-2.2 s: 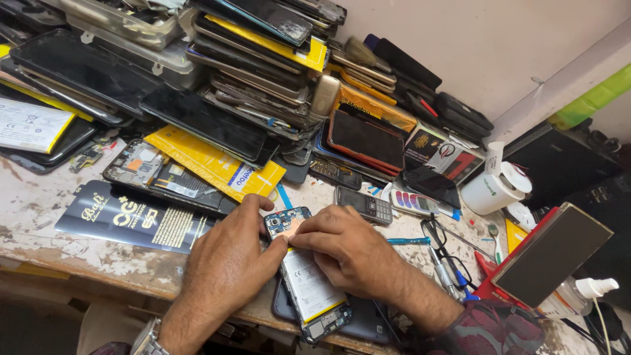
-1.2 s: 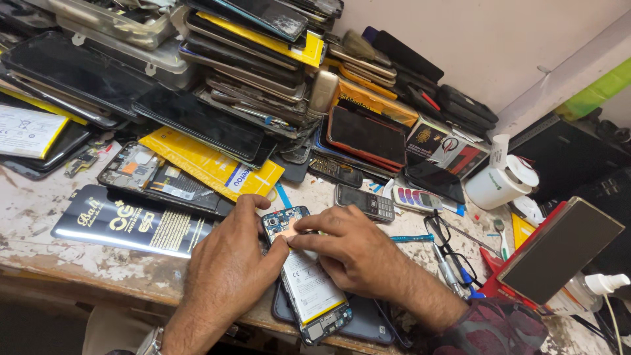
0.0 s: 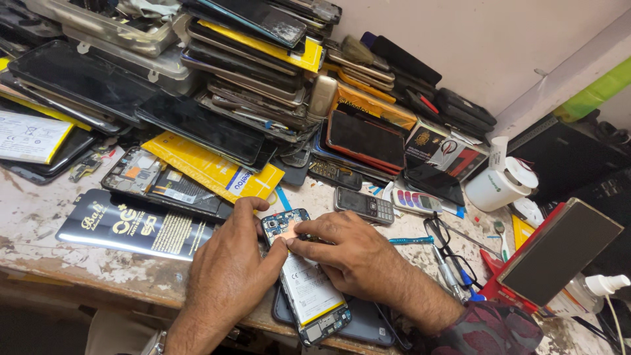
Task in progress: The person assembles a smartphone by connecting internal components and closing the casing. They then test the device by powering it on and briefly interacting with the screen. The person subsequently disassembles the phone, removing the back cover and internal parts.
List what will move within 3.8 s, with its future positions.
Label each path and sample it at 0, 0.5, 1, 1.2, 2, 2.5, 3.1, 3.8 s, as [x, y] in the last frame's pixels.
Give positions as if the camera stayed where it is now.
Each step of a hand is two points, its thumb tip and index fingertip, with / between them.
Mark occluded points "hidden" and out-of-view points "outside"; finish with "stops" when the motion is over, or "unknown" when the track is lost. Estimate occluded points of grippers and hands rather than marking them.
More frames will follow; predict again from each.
opened smartphone with yellow-edged battery: [307, 278] [313, 296] [307, 333] [325, 311] outside [393, 338] [360, 336] [424, 337]
left hand: [284, 241]/[261, 203] [283, 257]/[260, 223] [263, 280]/[243, 250] [299, 277]/[266, 226] outside/[367, 296] [392, 332]/[376, 292] [353, 333]/[352, 292] [421, 316]/[417, 287]
right hand: [318, 262]/[289, 244] [357, 262]/[347, 248] [425, 354]/[422, 315] outside/[384, 320] outside outside/[494, 348] outside/[476, 313] outside/[526, 327]

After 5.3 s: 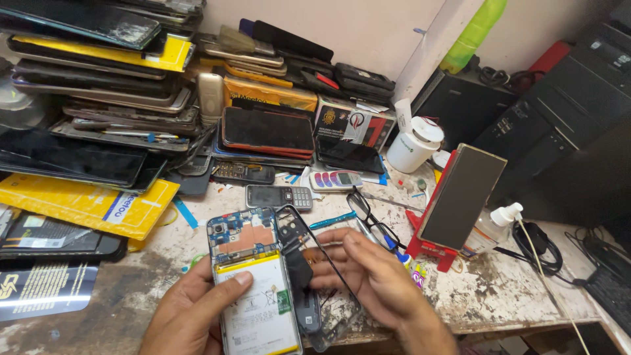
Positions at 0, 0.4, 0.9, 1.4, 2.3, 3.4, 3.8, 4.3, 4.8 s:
opened smartphone with yellow-edged battery: [252, 292] [261, 293] [248, 281] [204, 292] [196, 343] outside outside outside outside
black plastic phone midframe: [317, 278] [324, 280] [312, 273] [296, 251] [213, 328] outside outside outside outside
left hand: [246, 275]/[254, 246] [253, 281]/[262, 252] [236, 272]/[251, 244] [159, 288]/[189, 242] outside/[200, 296] outside/[194, 318] outside/[190, 334] outside/[194, 336] outside/[191, 327]
right hand: [351, 236]/[322, 240] [353, 253]/[310, 262] [335, 257]/[297, 246] [323, 250]/[307, 232] [222, 353]/[212, 320] outside outside outside outside

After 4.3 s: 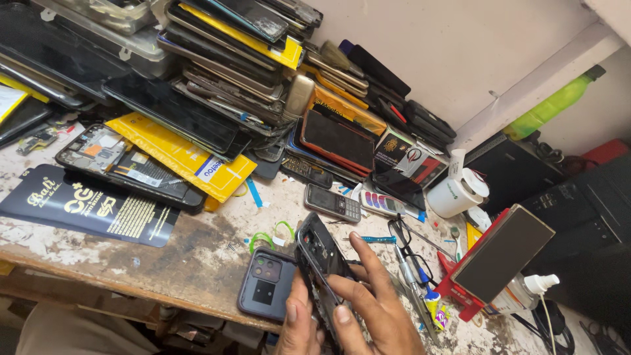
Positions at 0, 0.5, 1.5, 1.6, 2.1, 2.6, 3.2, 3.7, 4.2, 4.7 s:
opened smartphone with yellow-edged battery: [314, 288] [329, 281] [324, 276] [332, 274] [333, 270] [327, 271] [310, 265] [302, 277] [305, 283] [300, 288]
black plastic phone midframe: [330, 278] [337, 273] [326, 273] [334, 271] [335, 266] [329, 268] [312, 262] [303, 274] [306, 280] [301, 285]
left hand: [283, 301]/[309, 257] [284, 282]/[316, 247] [290, 272]/[299, 243] [310, 276]/[314, 239] [321, 278]/[314, 229] [307, 271]/[311, 239] [300, 273]/[302, 233] [289, 288]/[296, 245] [282, 296]/[286, 246] [277, 298]/[280, 250]
right hand: [341, 306]/[331, 283] [344, 301]/[340, 273] [324, 322]/[372, 257] [327, 320]/[377, 258] [329, 315]/[383, 253] [326, 333]/[378, 262] [343, 351]/[326, 341] outside [368, 342]/[344, 333] [382, 327]/[359, 322]

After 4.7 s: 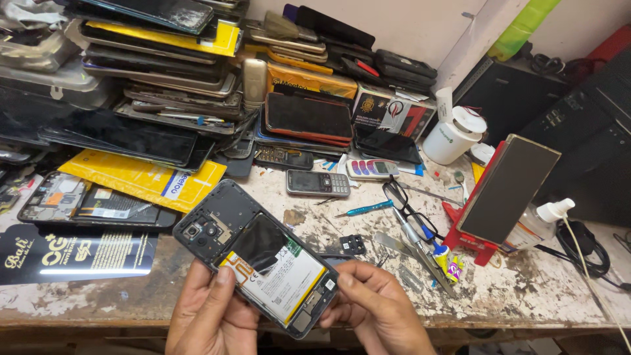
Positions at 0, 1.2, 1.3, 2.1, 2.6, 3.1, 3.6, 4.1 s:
opened smartphone with yellow-edged battery: [256, 257] [296, 271] [305, 277] [336, 313] [345, 328] [345, 335] [347, 330] [336, 337]
black plastic phone midframe: [257, 254] [296, 267] [305, 272] [336, 306] [346, 321] [347, 328] [350, 325] [339, 332]
left hand: [226, 271]/[229, 227] [264, 268]/[273, 232] [273, 273]/[283, 236] [307, 306]/[313, 267] [320, 326]/[327, 283] [320, 336]/[329, 294] [329, 346]/[338, 298] [319, 325]/[326, 308]
right hand: [348, 276]/[328, 276] [355, 274]/[346, 281] [356, 272]/[348, 279] [374, 263]/[366, 271] [384, 259]/[369, 261] [381, 272]/[365, 272] [350, 283]/[342, 288] [348, 282]/[339, 285]

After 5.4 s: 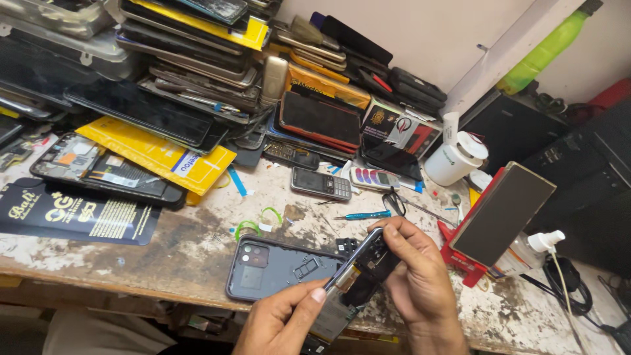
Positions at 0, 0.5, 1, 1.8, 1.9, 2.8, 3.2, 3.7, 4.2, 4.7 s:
opened smartphone with yellow-edged battery: [347, 291] [353, 285] [350, 282] [366, 278] [366, 281] [316, 278] [311, 265] [326, 267] [332, 270] [343, 269]
black plastic phone midframe: [351, 287] [357, 281] [354, 278] [371, 275] [371, 278] [318, 272] [311, 259] [328, 261] [334, 263] [345, 263]
left hand: [318, 295]/[336, 280] [322, 291]/[338, 279] [317, 287]/[329, 282] [306, 311]/[321, 287] [304, 313]/[319, 291] [286, 326]/[291, 282] [283, 305]/[288, 267] [299, 304]/[303, 268] [297, 302]/[302, 261] [305, 299]/[319, 272]
right hand: [393, 229]/[381, 228] [397, 225]/[385, 225] [399, 225]/[388, 224] [421, 222]/[412, 221] [421, 224]/[411, 222] [364, 327]/[348, 326] [350, 314]/[342, 323] [364, 294]/[360, 297] [381, 274]/[375, 278] [386, 278]/[382, 276]

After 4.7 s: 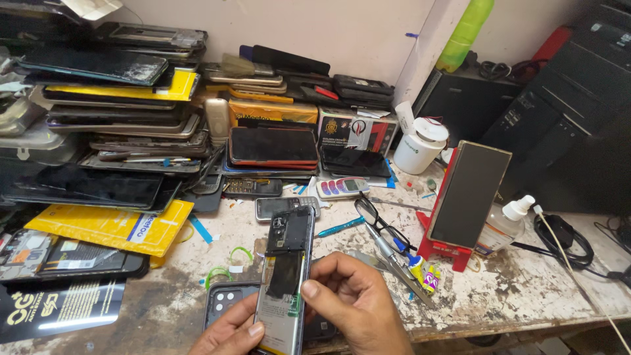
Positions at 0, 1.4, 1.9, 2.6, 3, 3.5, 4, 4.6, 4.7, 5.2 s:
opened smartphone with yellow-edged battery: [284, 286] [250, 225] [287, 220] [263, 238] [257, 251] [266, 274] [262, 312] [254, 328] [254, 331] [248, 340]
black plastic phone midframe: [286, 279] [251, 220] [286, 215] [260, 233] [255, 246] [266, 267] hidden hidden hidden hidden
left hand: [260, 323]/[278, 291] [236, 257]/[237, 226] [284, 256]/[263, 219] [283, 266]/[249, 228] [275, 278]/[235, 243] [234, 330]/[263, 264] outside/[233, 286] outside/[207, 301] outside/[210, 299] outside/[208, 303]
right hand: [308, 287]/[307, 285] [379, 260]/[371, 244] [326, 273]/[330, 252] [316, 300]/[317, 279] [312, 314]/[312, 289] [318, 315]/[309, 288] [316, 322]/[302, 287] [300, 340]/[287, 302] [297, 346]/[285, 310] [291, 352]/[281, 317]

